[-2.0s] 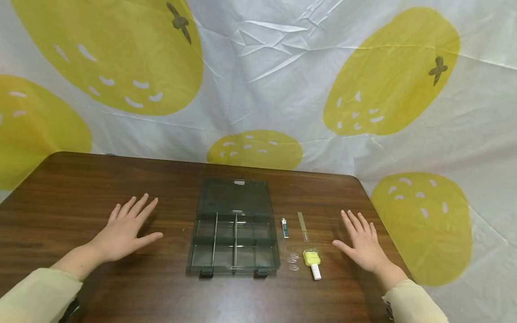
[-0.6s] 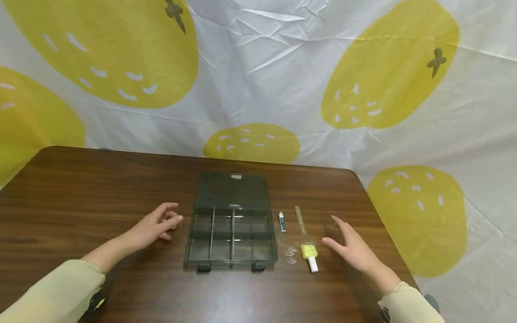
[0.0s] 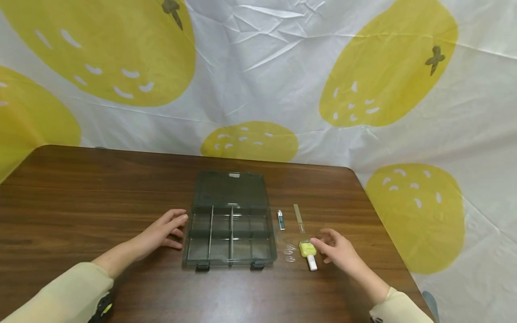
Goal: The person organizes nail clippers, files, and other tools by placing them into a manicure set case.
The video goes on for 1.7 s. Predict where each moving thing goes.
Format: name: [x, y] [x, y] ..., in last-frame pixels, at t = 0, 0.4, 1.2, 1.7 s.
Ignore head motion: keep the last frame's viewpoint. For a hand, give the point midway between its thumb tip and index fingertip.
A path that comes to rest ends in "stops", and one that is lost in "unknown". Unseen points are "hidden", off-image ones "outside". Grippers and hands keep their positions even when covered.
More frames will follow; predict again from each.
yellow nail polish bottle with white cap: [309, 254] [308, 252] [306, 249] [300, 242]
right hand: [315, 232] [306, 241] [304, 243] [300, 235]

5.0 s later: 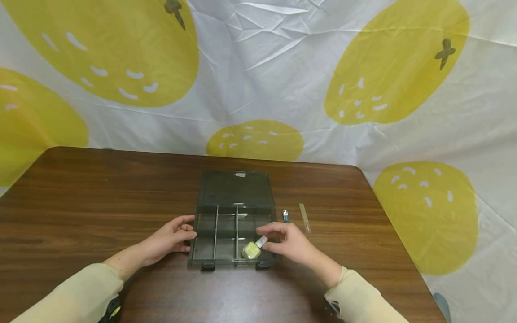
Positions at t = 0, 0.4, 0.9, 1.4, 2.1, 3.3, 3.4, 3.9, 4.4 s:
flat metal nail file: [305, 218] [305, 218] [305, 218] [303, 215] [302, 218] [288, 213] [285, 213] [272, 212] [263, 215]
right hand: [263, 234] [293, 211] [309, 212] [305, 217] [305, 215] [293, 209] [291, 209] [278, 208] [269, 209]

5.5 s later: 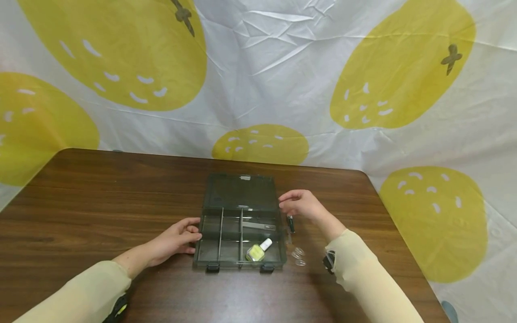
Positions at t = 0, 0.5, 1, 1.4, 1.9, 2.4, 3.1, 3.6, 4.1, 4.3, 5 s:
small silver and blue nail clipper: [291, 224] [291, 224] [291, 224] [290, 223] [291, 223] [291, 223] [291, 218] [284, 213] [275, 213] [269, 213] [249, 217]
right hand: [282, 201] [292, 204] [293, 210] [291, 214] [291, 214] [290, 213] [290, 208] [283, 205] [275, 204] [271, 205] [252, 206]

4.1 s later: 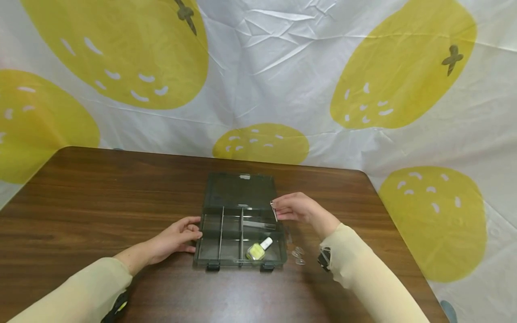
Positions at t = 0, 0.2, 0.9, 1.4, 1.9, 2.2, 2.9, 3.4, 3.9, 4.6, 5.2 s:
small silver and blue nail clipper: [275, 212] [269, 212] [250, 216] [240, 218] [233, 223] stops
clear artificial nail tip: [299, 249] [299, 249] [299, 249] [299, 249] [299, 249] [299, 249] [299, 249] [299, 249] [299, 248] [296, 246] [288, 236]
right hand: [275, 203] [271, 204] [252, 205] [244, 207] [247, 207] [259, 206] [292, 223] [300, 237] [299, 243] [298, 241] [290, 232]

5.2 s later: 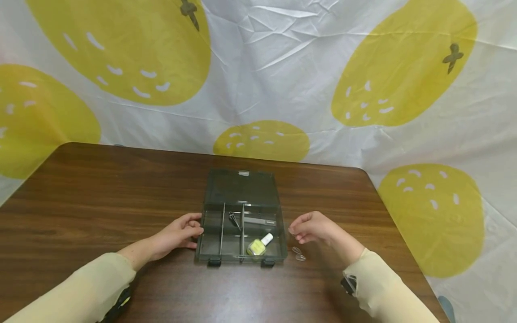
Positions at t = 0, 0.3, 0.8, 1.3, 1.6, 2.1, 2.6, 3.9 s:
clear artificial nail tip: [289, 232] [279, 228] [261, 225] [242, 231] [236, 234] [234, 235] [234, 240] [234, 240]
right hand: [291, 228] [282, 225] [264, 223] [248, 227] [242, 229] [239, 229] [249, 225] [297, 239]

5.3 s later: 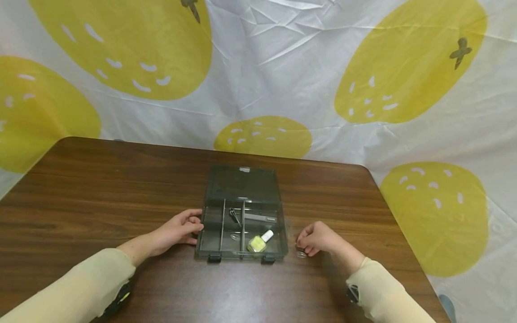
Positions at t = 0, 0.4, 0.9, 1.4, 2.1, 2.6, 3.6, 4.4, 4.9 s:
clear artificial nail tip: [298, 247] [294, 240] [288, 238] [267, 229] [237, 231] [236, 235] [234, 241] stops
right hand: [298, 240] [297, 235] [291, 234] [271, 227] [245, 227] [242, 228] [255, 227] [298, 240] [301, 248]

